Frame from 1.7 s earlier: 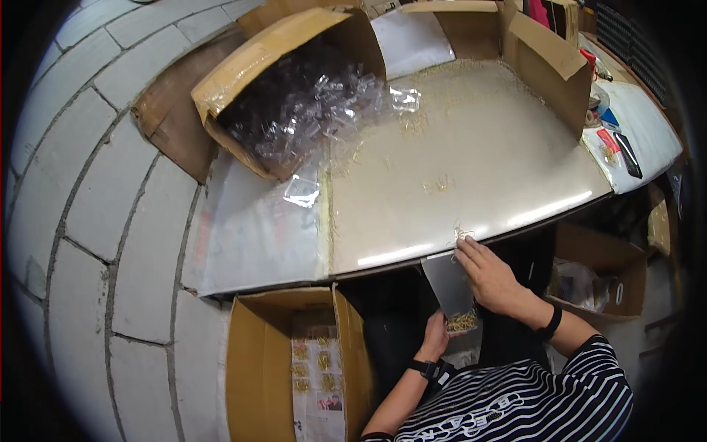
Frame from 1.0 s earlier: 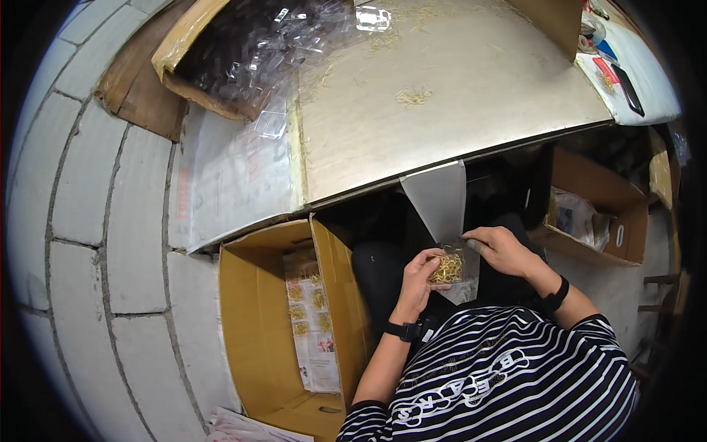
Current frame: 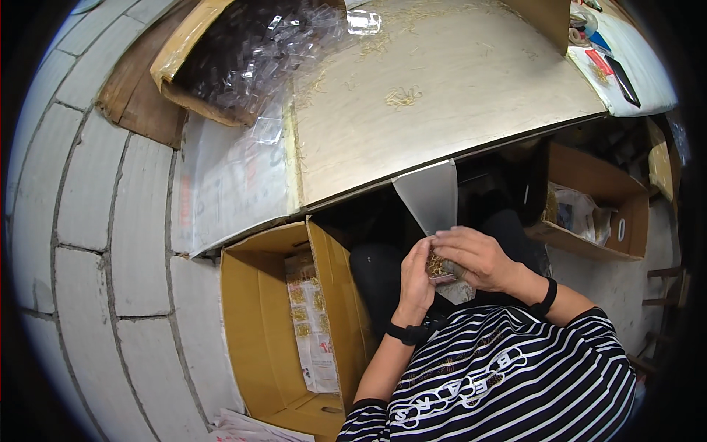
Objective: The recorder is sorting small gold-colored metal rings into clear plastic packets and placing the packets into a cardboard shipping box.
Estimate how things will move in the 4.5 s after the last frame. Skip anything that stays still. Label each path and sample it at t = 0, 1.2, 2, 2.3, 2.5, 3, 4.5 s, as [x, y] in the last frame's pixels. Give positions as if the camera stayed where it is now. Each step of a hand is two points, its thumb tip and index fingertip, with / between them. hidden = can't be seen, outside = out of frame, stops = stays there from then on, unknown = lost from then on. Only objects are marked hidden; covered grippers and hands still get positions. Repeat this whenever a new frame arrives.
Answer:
small clear plastic box: [441, 266] [453, 262] [435, 260] [434, 256] [440, 253] [438, 252] [360, 266]
left hand: [418, 241]/[435, 238] [441, 249]/[443, 236] [416, 243]/[427, 238] [417, 242]/[428, 236] [418, 243]/[430, 237] [425, 243]/[427, 237] [336, 254]/[345, 250]
right hand: [451, 263]/[440, 249] [444, 235]/[443, 229] [453, 261]/[435, 236] [458, 254]/[436, 235] [460, 247]/[449, 218] [456, 235]/[453, 214] [459, 242]/[442, 217]

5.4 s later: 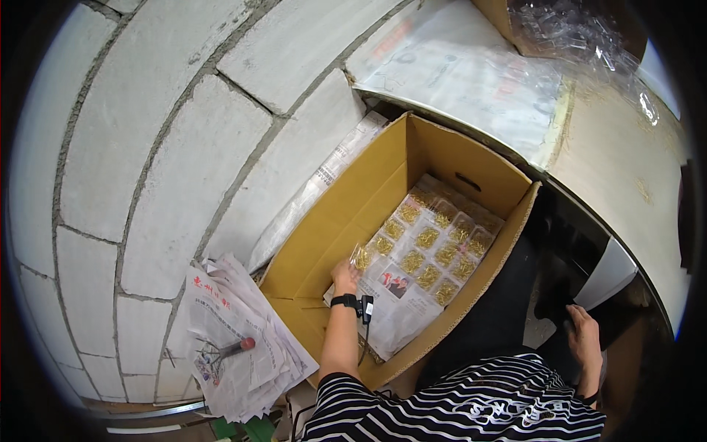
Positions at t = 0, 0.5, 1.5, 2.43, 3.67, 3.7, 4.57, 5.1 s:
small clear plastic box: [360, 259] hidden hidden hidden [394, 265] stops
small clear plastic box: [639, 98] [639, 98] [624, 103] [586, 129] [596, 243] [596, 244] [551, 267] [555, 311]
bunch of small gold metal pieces: [645, 191] [645, 191] [645, 191] [643, 202] [645, 221] [645, 221] [647, 209] [636, 237]
left hand: [348, 259]/[350, 257] [358, 274]/[360, 268] [639, 121]/[633, 101] [595, 128]/[592, 123] [612, 221]/[613, 215] [615, 227]/[616, 220] [551, 255]/[556, 253] [566, 281]/[568, 293]
right hand: [569, 327]/[570, 308] [591, 297]/[589, 272] [636, 180]/[637, 158] [623, 213]/[638, 204] [630, 240]/[627, 238] [625, 242]/[624, 242] [632, 216]/[628, 211] [655, 213]/[652, 199]

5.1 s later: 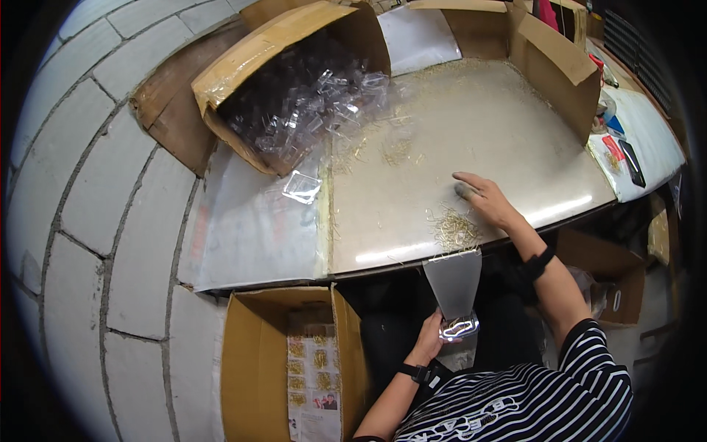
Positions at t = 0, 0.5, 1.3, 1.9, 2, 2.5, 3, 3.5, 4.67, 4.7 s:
small clear plastic box: [458, 327] [457, 321] [444, 335] [436, 335] [427, 337] [419, 346] [425, 345] [448, 328] [449, 346] [449, 346]
bunch of small gold metal pieces: [455, 230] [457, 316] [443, 338] [439, 336] [432, 338] [422, 348] [427, 346] [448, 329] [449, 347] [449, 348]
left hand: [440, 307]/[455, 308] [436, 304]/[455, 305] [431, 325]/[442, 321] [422, 324]/[429, 320] [418, 329]/[420, 323] [415, 347]/[416, 337] [418, 336]/[419, 333] [431, 311]/[445, 314] [436, 328]/[450, 327] [435, 328]/[450, 327]
right hand: [460, 189]/[453, 178] [468, 292]/[456, 276] [464, 336]/[456, 309] [463, 313]/[456, 298] [509, 235]/[510, 212] [565, 168]/[575, 155] [470, 180]/[468, 156] [382, 234]/[378, 211] [456, 339]/[449, 322] [455, 339]/[449, 323]

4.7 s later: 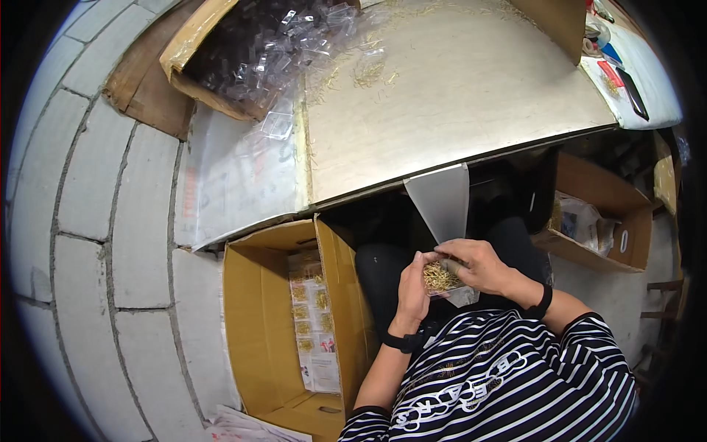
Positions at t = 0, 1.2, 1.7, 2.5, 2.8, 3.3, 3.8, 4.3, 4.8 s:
small clear plastic box: [442, 275] [435, 267] [438, 265] [429, 261] [420, 262] [398, 250] [284, 291] [346, 347] hidden
bunch of small gold metal pieces: [441, 276] [435, 267] [437, 264] [429, 262] [418, 262] [398, 250] [284, 291] [346, 347] hidden
left hand: [425, 255]/[442, 254] [427, 258]/[429, 249] [435, 261]/[432, 248] [399, 254]/[424, 244] [411, 274]/[415, 239] [391, 282]/[386, 234] [251, 294]/[272, 278] [334, 345]/[337, 340] [370, 362]/[370, 360]
right hand: [448, 267]/[439, 249] [446, 280]/[437, 238] [448, 273]/[438, 233] [448, 261]/[442, 227] [439, 284]/[422, 254] [443, 273]/[428, 240] [477, 233]/[462, 211] [463, 210]/[441, 192] [439, 201]/[414, 189]

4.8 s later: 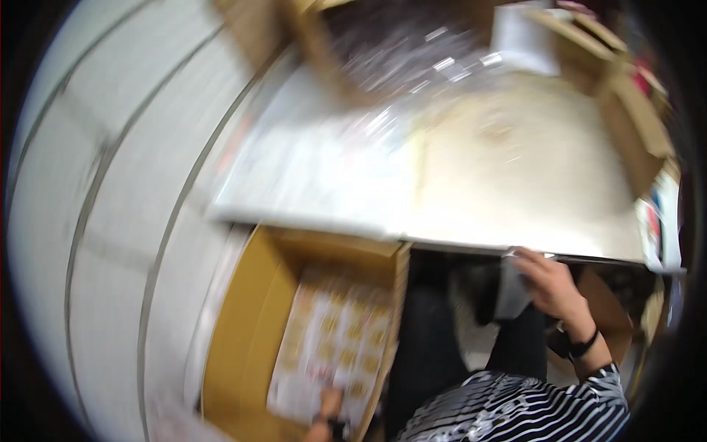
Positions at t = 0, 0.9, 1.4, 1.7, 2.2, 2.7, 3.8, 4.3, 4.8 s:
small clear plastic box: [503, 125] [503, 125] [483, 148] [473, 179] [466, 325] [491, 325] [494, 321] [486, 337] [514, 338]
left hand: [343, 393]/[342, 391] [485, 134]/[473, 122] [466, 147]/[461, 151] [456, 168]/[456, 172] [447, 309]/[459, 308] [481, 303]/[490, 306] [480, 304]/[491, 306] [480, 314]/[488, 323] [509, 313]/[514, 317]
right hand: [530, 280]/[519, 262] [526, 93]/[533, 87] [543, 185]/[542, 160] [576, 212]/[580, 187] [542, 199]/[539, 183] [529, 238]/[527, 220] [521, 257]/[520, 235] [538, 323]/[536, 310] [523, 322]/[518, 308]

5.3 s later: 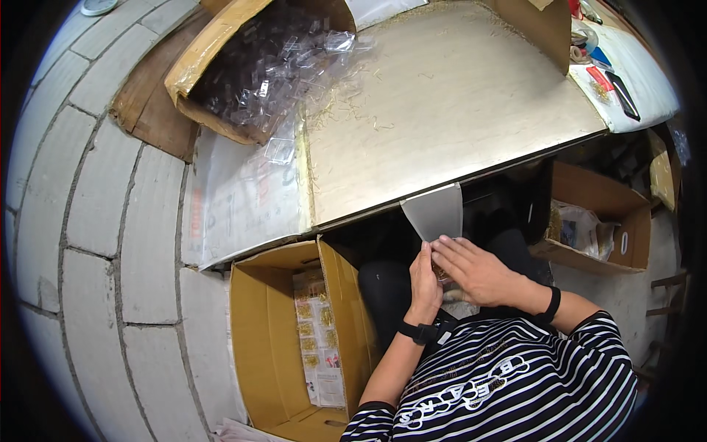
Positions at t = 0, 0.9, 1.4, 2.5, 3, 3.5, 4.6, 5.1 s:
left hand: [423, 244]/[441, 243] [431, 256]/[440, 248] [410, 257]/[429, 249] [430, 258]/[435, 252] [422, 257]/[435, 250] [424, 260]/[430, 252] [430, 259]/[430, 252] [423, 256]/[428, 251]
right hand: [448, 294]/[439, 252] [458, 266]/[446, 235] [451, 287]/[436, 255] [461, 261]/[452, 243] [457, 282]/[432, 254] [461, 272]/[455, 230] [466, 259]/[465, 255] [460, 265]/[448, 239]

